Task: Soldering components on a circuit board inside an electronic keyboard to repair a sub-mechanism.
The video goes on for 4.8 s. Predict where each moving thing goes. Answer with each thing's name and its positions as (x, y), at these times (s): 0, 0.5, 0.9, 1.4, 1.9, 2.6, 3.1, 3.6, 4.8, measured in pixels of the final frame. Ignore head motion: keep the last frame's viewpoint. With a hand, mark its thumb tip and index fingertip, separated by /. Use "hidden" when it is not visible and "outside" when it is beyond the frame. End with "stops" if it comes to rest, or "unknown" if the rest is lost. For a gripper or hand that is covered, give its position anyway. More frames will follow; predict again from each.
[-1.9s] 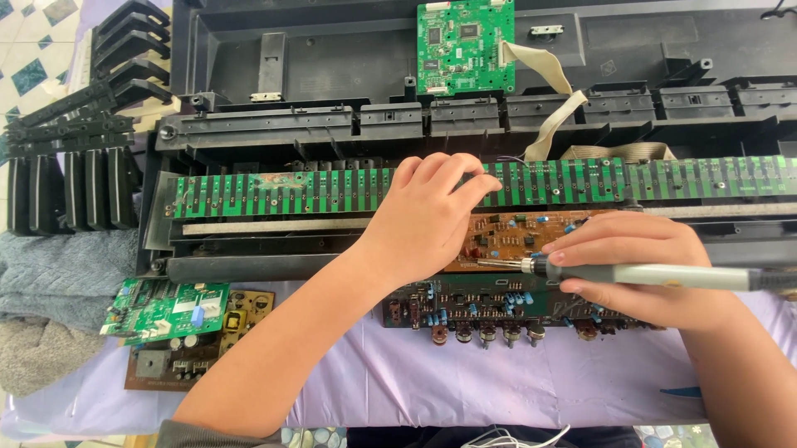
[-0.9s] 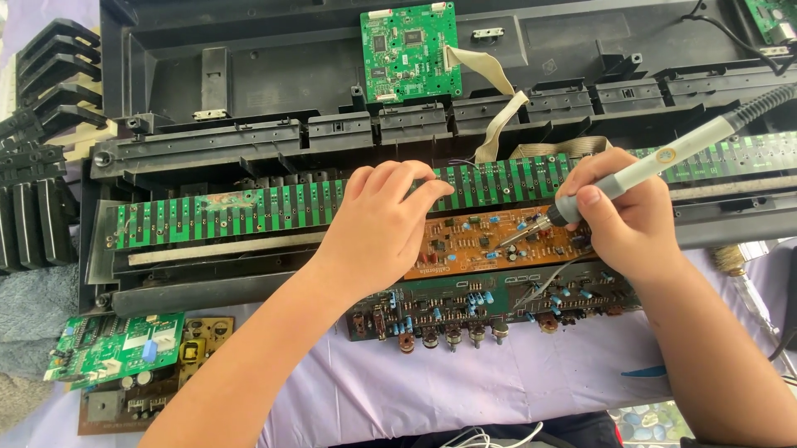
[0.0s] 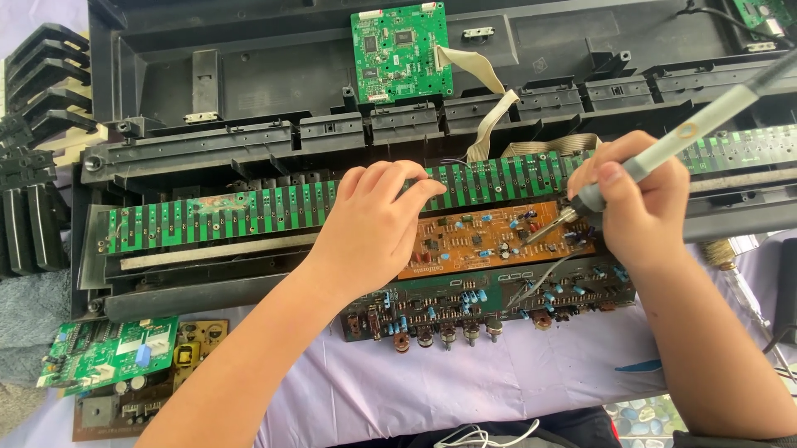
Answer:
grey and white soldering iron: (660, 152) (677, 149) (687, 145) (694, 141) (685, 137) (733, 159) (675, 199) (642, 202) (652, 202)
left hand: (405, 211)/(436, 190) (403, 215)/(442, 205) (399, 216)/(441, 213) (412, 208)/(437, 214) (412, 209)/(438, 214) (422, 208)/(441, 191) (493, 315)/(508, 245) (487, 305)/(505, 244) (485, 304)/(503, 244)
right hand: (605, 162)/(596, 181) (625, 149)/(616, 160) (631, 146)/(616, 163) (640, 140)/(625, 162) (635, 138)/(618, 162) (670, 162)/(652, 184) (599, 229)/(618, 243) (580, 227)/(599, 240) (598, 218)/(609, 230)

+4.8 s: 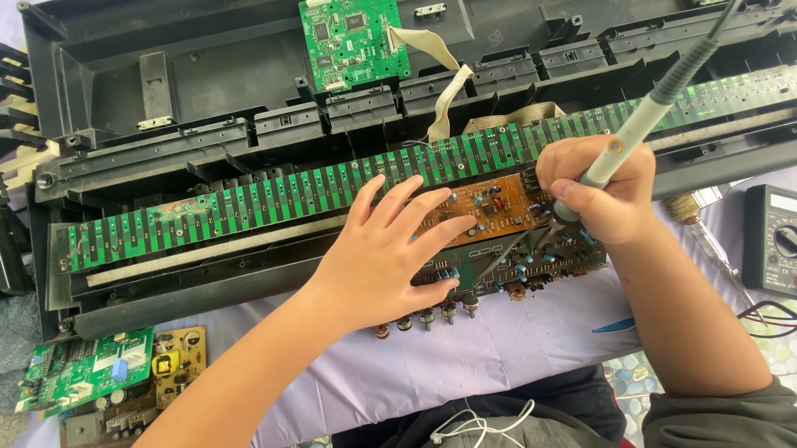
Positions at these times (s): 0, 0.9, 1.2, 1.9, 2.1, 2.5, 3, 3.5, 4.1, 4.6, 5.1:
grey and white soldering iron: (605, 162) (603, 167) (600, 168) (606, 172) (600, 169) (592, 170) (594, 166) (602, 157) (611, 150) (630, 148) (621, 140)
right hand: (555, 184)/(568, 195) (549, 184)/(567, 198) (548, 185)/(569, 201) (550, 188)/(571, 202) (547, 186)/(567, 203) (542, 187)/(567, 204) (545, 182)/(564, 200) (551, 176)/(572, 193) (558, 173)/(580, 188) (575, 173)/(597, 187) (571, 161)/(601, 178)

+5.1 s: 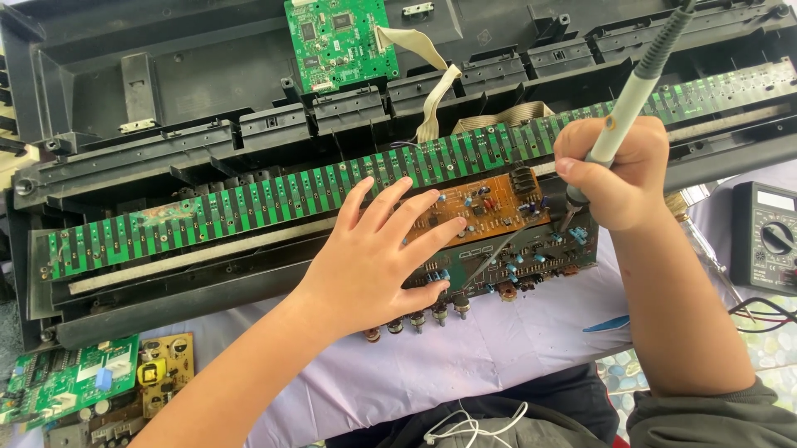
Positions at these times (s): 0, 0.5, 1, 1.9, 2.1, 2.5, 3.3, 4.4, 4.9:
grey and white soldering iron: (609, 139) (604, 139) (601, 139) (613, 182) (596, 198) (596, 220) (601, 209) (581, 204) (589, 195)
right hand: (560, 161)/(589, 178) (556, 158)/(585, 177) (553, 160)/(584, 179) (560, 194)/(562, 210) (538, 211)/(551, 228) (532, 225)/(545, 241) (545, 209)/(559, 232) (533, 210)/(549, 231) (539, 205)/(565, 227)

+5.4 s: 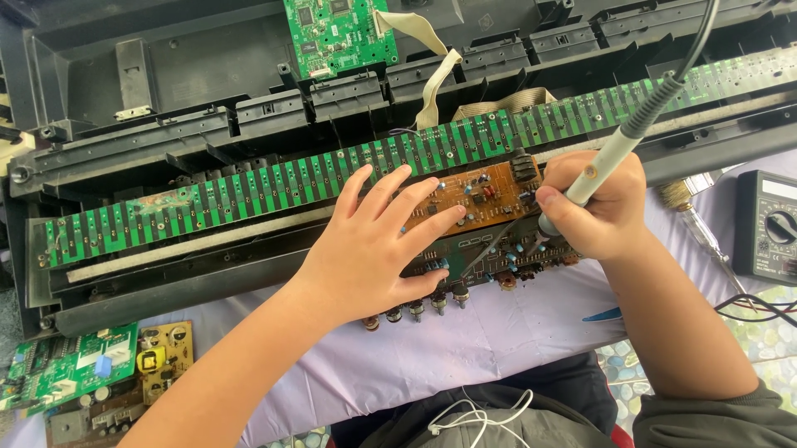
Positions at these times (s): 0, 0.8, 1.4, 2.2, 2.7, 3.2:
right hand: (541, 188)/(558, 210) (542, 190)/(562, 212) (544, 186)/(565, 208) (541, 185)/(560, 207) (540, 196)/(565, 221) (539, 200)/(567, 224)

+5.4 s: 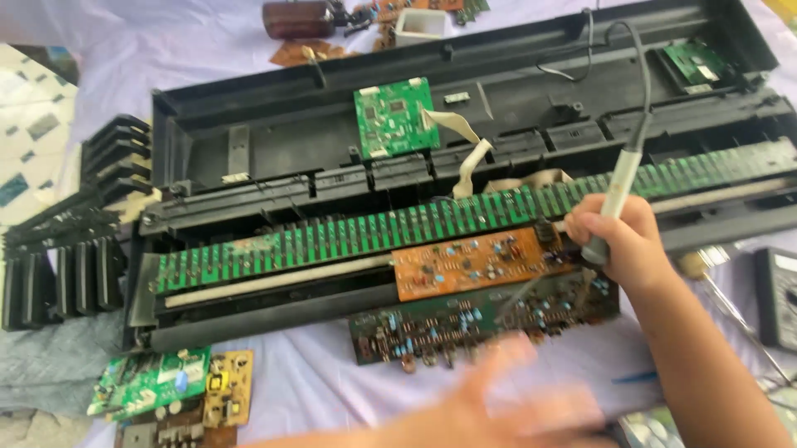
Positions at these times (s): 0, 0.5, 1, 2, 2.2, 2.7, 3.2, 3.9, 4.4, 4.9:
grey and white soldering iron: (615, 199) (607, 230) (619, 214) (643, 240) (661, 240) (643, 233) (641, 227) (636, 233) (649, 230) (642, 229)
left hand: (562, 442)/(596, 418) (524, 443)/(550, 399) (512, 358)/(524, 353) (494, 335)/(497, 328) stops
right hand: (581, 224)/(589, 244) (588, 228)/(592, 245) (591, 231)/(590, 247) (602, 251)/(625, 272) (619, 250)/(643, 268) (603, 244)/(641, 265) stops

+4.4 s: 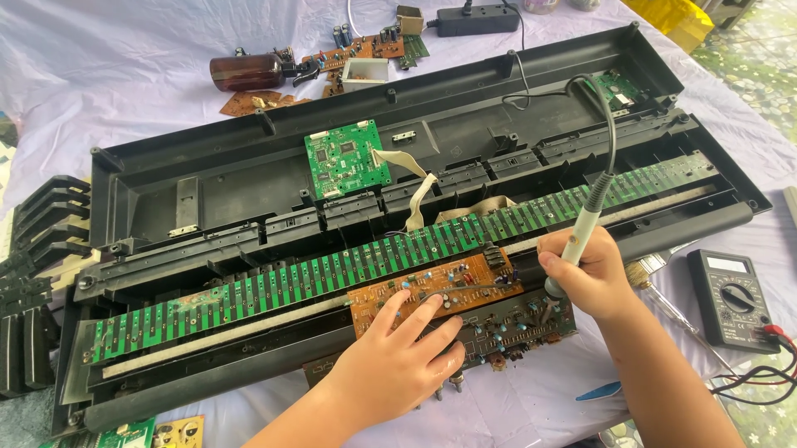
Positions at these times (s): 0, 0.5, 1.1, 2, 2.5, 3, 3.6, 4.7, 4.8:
grey and white soldering iron: (577, 243) (571, 242) (567, 237) (556, 230) (556, 227) (556, 227) (598, 222) (617, 242) (622, 243)
right hand: (539, 256)/(580, 275) (535, 255)/(576, 274) (533, 250)/(572, 274) (529, 246)/(560, 274) (531, 245)/(563, 270) (532, 244)/(567, 269) (560, 239)/(566, 264) (575, 247)/(578, 270) (581, 246)/(588, 272)

